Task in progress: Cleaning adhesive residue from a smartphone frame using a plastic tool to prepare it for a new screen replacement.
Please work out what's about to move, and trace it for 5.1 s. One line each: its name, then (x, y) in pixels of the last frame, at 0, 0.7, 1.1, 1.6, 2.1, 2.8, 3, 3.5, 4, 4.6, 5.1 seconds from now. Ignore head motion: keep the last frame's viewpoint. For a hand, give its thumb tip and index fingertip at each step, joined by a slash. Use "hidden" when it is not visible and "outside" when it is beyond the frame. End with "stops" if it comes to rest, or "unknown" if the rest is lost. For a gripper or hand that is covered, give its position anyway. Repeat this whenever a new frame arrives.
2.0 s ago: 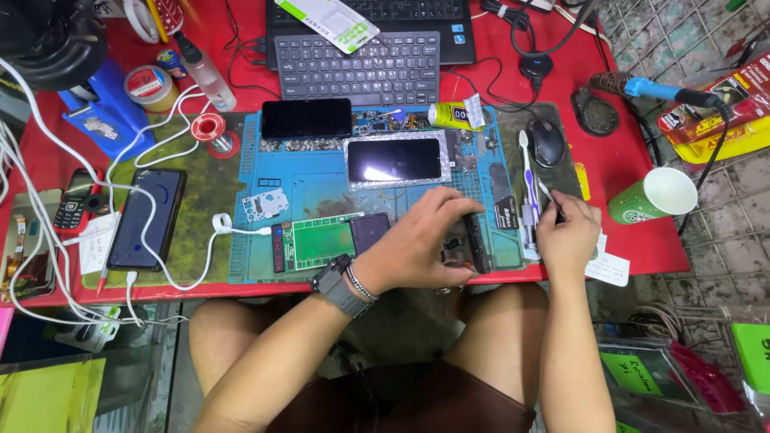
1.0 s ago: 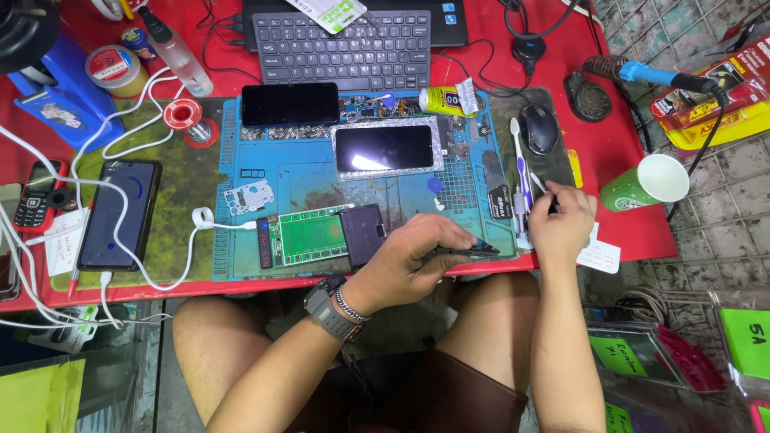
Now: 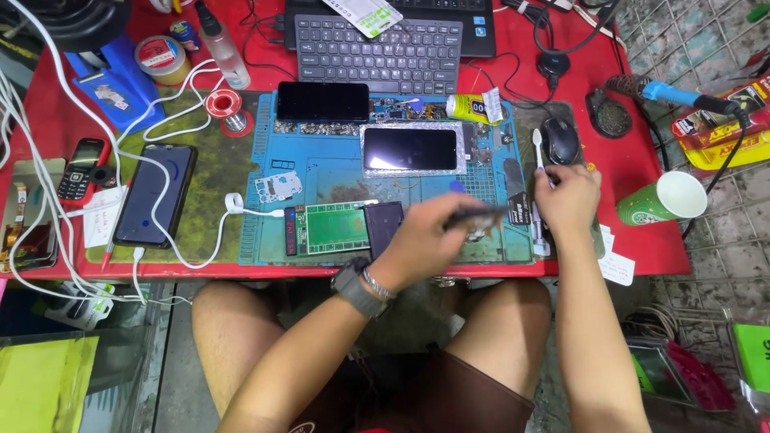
disassembled smartphone frame: (474, 219) (473, 236) (464, 243) (455, 201) stops
white and purple toothbrush: (539, 162) (572, 144) (548, 147) (370, 114) (242, 56) (231, 46) stops
left hand: (479, 223)/(488, 216) (467, 199)/(474, 182) (462, 214)/(465, 206) (241, 42)/outside (217, 43)/outside (213, 47)/(197, 1) (208, 46)/outside (223, 43)/(198, 1) (222, 46)/outside (224, 44)/(199, 2) (214, 49)/outside
right hand: (541, 173)/(548, 170) (576, 138)/(572, 137) (553, 140)/(545, 142) (363, 119)/(362, 112) (247, 65)/(235, 61) (232, 45)/(221, 47) stops

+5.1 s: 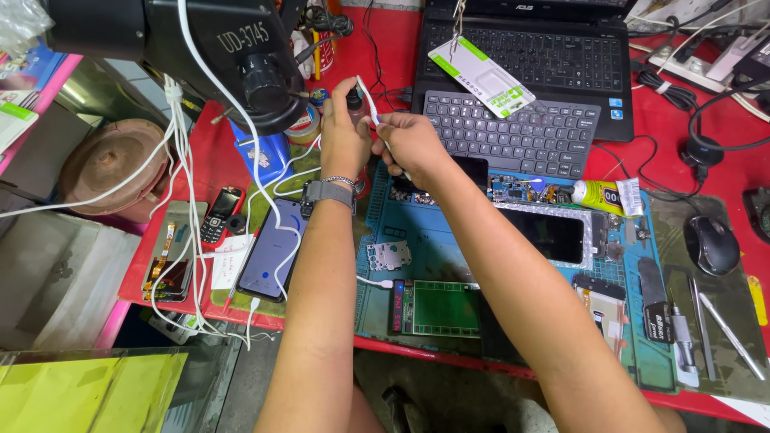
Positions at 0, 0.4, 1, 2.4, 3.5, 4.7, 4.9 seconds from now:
disassembled smartphone frame: (603, 313) (603, 313) (603, 313) (616, 344) (727, 365) (727, 418) (728, 417)
white and purple toothbrush: (378, 124) (378, 123) (380, 126) outside (708, 395) outside outside
left hand: (359, 123)/(354, 81) (360, 123)/(353, 81) (361, 122)/(354, 81) (593, 319)/(598, 279) (655, 330)/(693, 313) (707, 414)/(709, 396) (704, 412)/(707, 397)
right hand: (381, 126)/(371, 122) (381, 126)/(371, 121) (383, 123)/(369, 127) outside/(716, 409) (712, 414)/(709, 388) outside outside

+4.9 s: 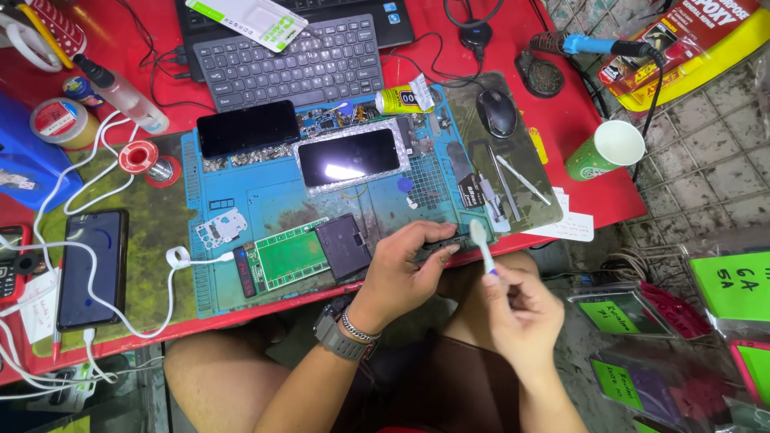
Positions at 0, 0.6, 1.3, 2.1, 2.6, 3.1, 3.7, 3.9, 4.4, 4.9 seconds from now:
white and purple toothbrush: (492, 272) (517, 256) (497, 267) (482, 269) (469, 281) (460, 281) (471, 275) (475, 274) (494, 273) (459, 282)
left hand: (453, 249)/(452, 236) (449, 245)/(450, 232) (449, 240)/(449, 227) (449, 243)/(449, 226) (430, 243)/(448, 223) (452, 249)/(452, 231) (435, 246)/(450, 229) (439, 243)/(449, 230) (448, 244)/(449, 230) (441, 241)/(448, 229)
right hand: (489, 278)/(494, 268) (515, 264)/(519, 255) (497, 271)/(498, 267) (484, 277)/(484, 271) (475, 292)/(471, 276) (464, 288)/(464, 281) (472, 283)/(474, 275) (477, 282)/(479, 276) (492, 288)/(495, 275) (460, 294)/(460, 288)

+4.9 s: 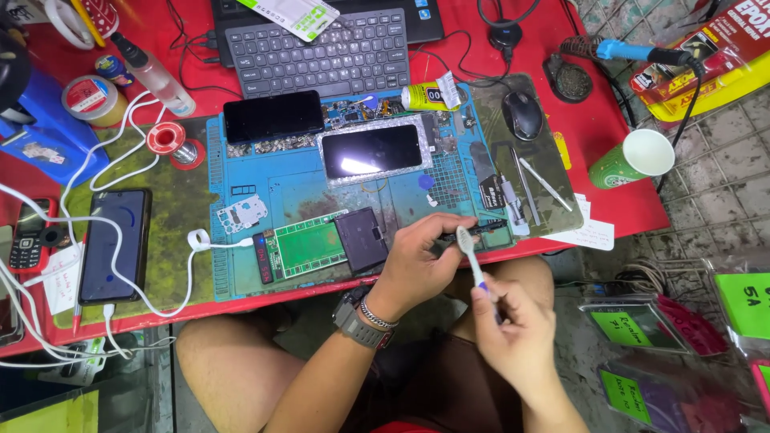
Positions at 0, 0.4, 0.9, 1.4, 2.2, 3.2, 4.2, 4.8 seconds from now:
disassembled smartphone frame: (472, 232) (474, 230) (477, 229) (518, 227) (523, 235) (503, 239) (481, 242) (480, 242)
white and purple toothbrush: (480, 281) (485, 280) (516, 273) (529, 279) (548, 275) (536, 273) (493, 286) (515, 286)
left hand: (467, 239)/(474, 228) (470, 238)/(474, 223) (484, 237)/(485, 224) (512, 232)/(518, 221) (527, 241)/(529, 227) (511, 247)/(511, 230) (473, 249)/(479, 252) (487, 248)/(486, 237)
right hand: (480, 293)/(481, 287) (485, 290)/(489, 290) (512, 288)/(520, 286) (523, 284)/(532, 283) (544, 279)/(553, 278) (536, 277)/(538, 283) (489, 293)/(492, 294) (509, 291)/(518, 291)

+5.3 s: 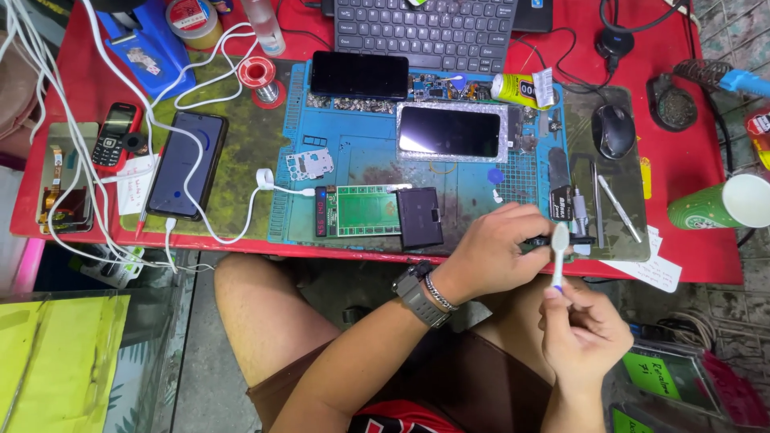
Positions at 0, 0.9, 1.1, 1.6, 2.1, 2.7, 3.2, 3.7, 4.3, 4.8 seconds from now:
disassembled smartphone frame: (553, 242) (554, 243) (553, 251) (535, 211) stops
white and purple toothbrush: (557, 286) (616, 274) (580, 249) (561, 234) stops
left hand: (546, 245)/(554, 247) (564, 255)/(560, 238) (557, 263)/(562, 246) (367, 188)/(373, 186) (381, 181)/(380, 184) (381, 182)/(382, 185) (381, 184)/(382, 186) stops
right hand: (553, 289)/(560, 291) (614, 269)/(616, 281) (550, 243)/(558, 223) (529, 224)/(541, 241) stops

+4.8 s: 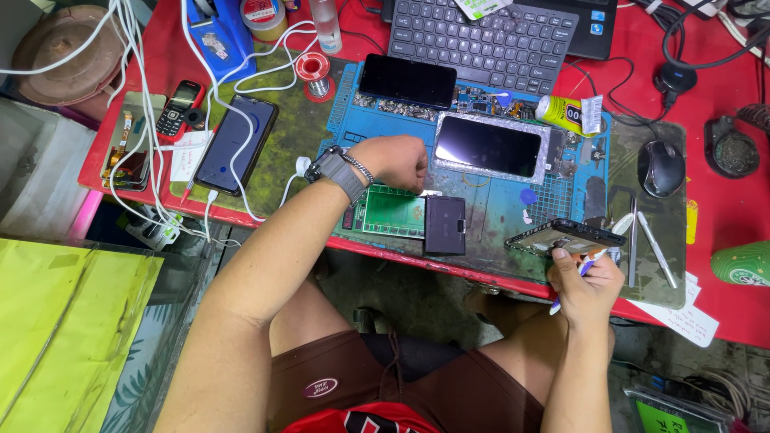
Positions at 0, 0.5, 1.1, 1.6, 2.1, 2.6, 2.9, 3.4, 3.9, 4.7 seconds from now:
left hand: (417, 190)/(416, 191) (418, 191)/(415, 191) (418, 192)/(415, 192) (420, 192)/(418, 190) (420, 192)/(416, 190) (417, 192)/(416, 192) (415, 185)/(414, 188) (419, 183)/(409, 175) (421, 182)/(409, 179) (416, 189)/(417, 190)

